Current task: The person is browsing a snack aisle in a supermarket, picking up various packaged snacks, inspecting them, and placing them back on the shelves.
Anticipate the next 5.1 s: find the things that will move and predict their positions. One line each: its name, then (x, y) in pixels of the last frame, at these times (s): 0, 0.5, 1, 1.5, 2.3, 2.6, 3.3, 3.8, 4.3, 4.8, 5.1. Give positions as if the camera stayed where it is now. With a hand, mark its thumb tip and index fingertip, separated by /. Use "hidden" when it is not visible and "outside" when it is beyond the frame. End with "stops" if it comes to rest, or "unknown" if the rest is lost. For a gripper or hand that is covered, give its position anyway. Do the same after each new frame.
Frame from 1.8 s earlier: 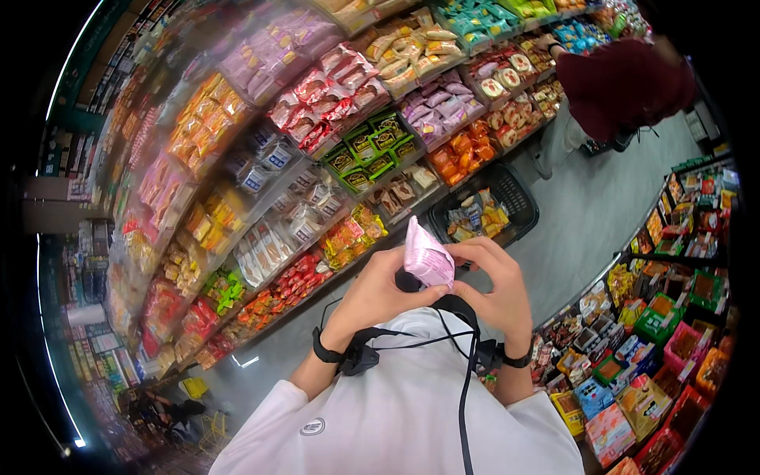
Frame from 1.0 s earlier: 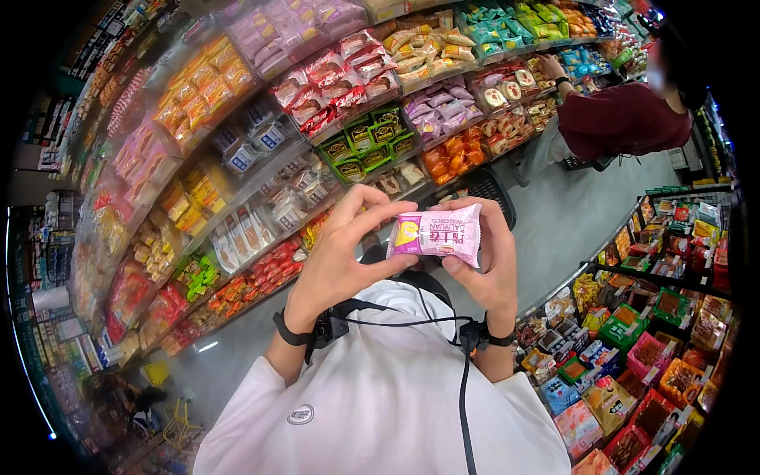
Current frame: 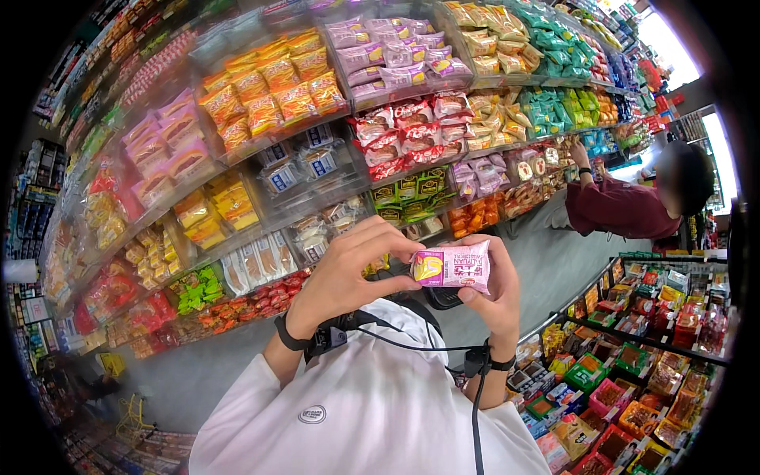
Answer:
pink Swiss roll snack packet: (451, 266) (402, 240) (398, 217) (385, 215) (381, 77) (364, 72) (374, 78) stops
left hand: (413, 283)/(418, 247) (369, 262)/(365, 222) (375, 244)/(362, 203) (367, 241)/(351, 195) (339, 259)/(331, 228) (324, 277)/(317, 251) (330, 281)/(327, 257) (331, 278)/(329, 254) (285, 285)/(284, 284) (277, 264)/(277, 265) (292, 259)/(293, 259)
right hand: (455, 287)/(465, 237) (427, 262)/(433, 202) (424, 226)/(424, 192) (415, 233)/(393, 186) (368, 79)/(390, 61) (343, 81)/(374, 69) (365, 81)/(390, 73) (366, 100)/(364, 88) (422, 188)/(417, 184) (476, 283)/(472, 282) (453, 303)/(449, 306)

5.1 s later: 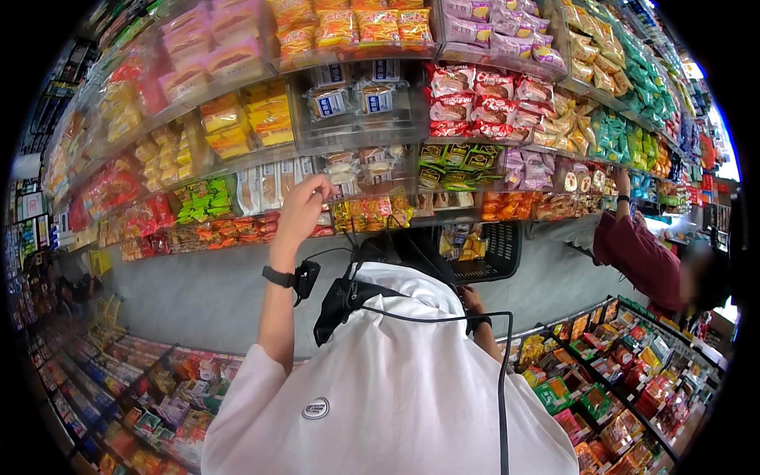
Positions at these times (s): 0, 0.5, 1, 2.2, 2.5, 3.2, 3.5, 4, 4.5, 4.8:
green and black snack packet: hidden hidden hidden hidden hidden (469, 178) (468, 179) (469, 183) (473, 179) (490, 189)
left hand: (320, 192)/(321, 193) (328, 225)/(325, 223) (317, 258)/(319, 258) (314, 254)/(319, 256) (313, 258)/(318, 260) (319, 271)/(327, 273) (317, 269)/(324, 272) (314, 266)/(319, 266) (289, 230)/(286, 229) (294, 211)/(292, 212)
right hand: (457, 282)/(452, 284) (455, 276)/(448, 278) (454, 274)/(448, 277) (467, 213)/(464, 205) (459, 194)/(460, 181) (462, 189)/(462, 176) (478, 186)/(483, 171) (477, 187)/(481, 180) (488, 185)/(488, 179) (510, 192)/(510, 188)

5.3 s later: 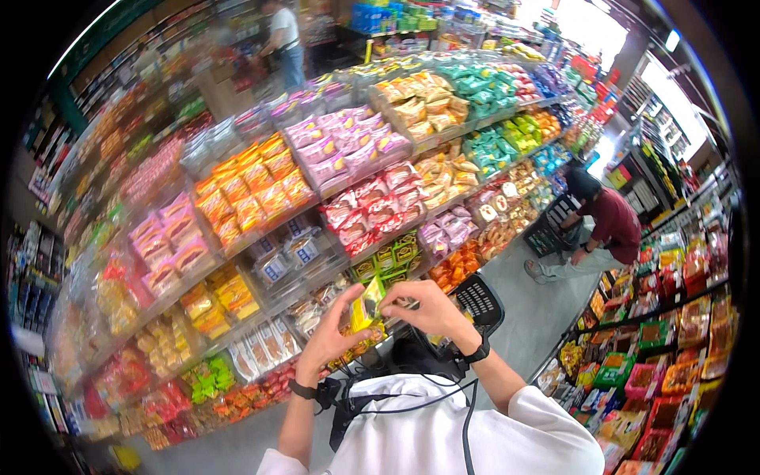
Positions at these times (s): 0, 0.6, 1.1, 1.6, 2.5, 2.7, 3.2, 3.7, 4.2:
green and black snack packet: (366, 306) (451, 346) (509, 391) (515, 401) (459, 365) (429, 350) (394, 342) (385, 332) (383, 329)
left hand: (371, 331)/(359, 287) (452, 355)/(452, 341) (510, 374)/(504, 379) (520, 388)/(511, 391) (464, 356)/(462, 350) (434, 343)/(432, 337) (383, 338)/(383, 331) (380, 332)/(379, 326) (387, 327)/(385, 319)
right hand: (387, 308)/(386, 300) (460, 346)/(461, 328) (521, 376)/(524, 363) (528, 393)/(529, 380) (479, 360)/(481, 355) (449, 350)/(450, 343) (412, 337)/(410, 329) (401, 330)/(396, 323) (401, 329)/(399, 322)

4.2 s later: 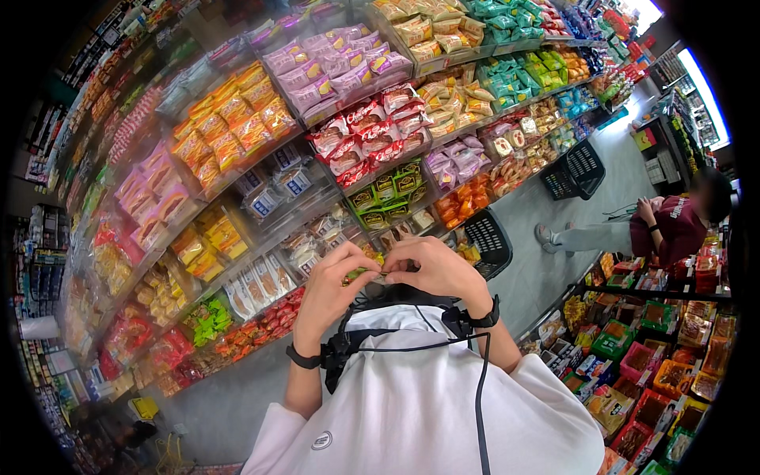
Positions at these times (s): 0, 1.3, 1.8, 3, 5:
green and black snack packet: (370, 275) (365, 280) (362, 287) (354, 286) (439, 195)
left hand: (375, 273)/(373, 264) (370, 282)/(367, 274) (364, 288)/(362, 281) (349, 292)/(343, 279) (336, 259)/(334, 246)
right hand: (390, 277)/(389, 267) (381, 282)/(384, 270) (377, 290)/(378, 277) (359, 289)/(358, 276) (445, 194)/(445, 187)

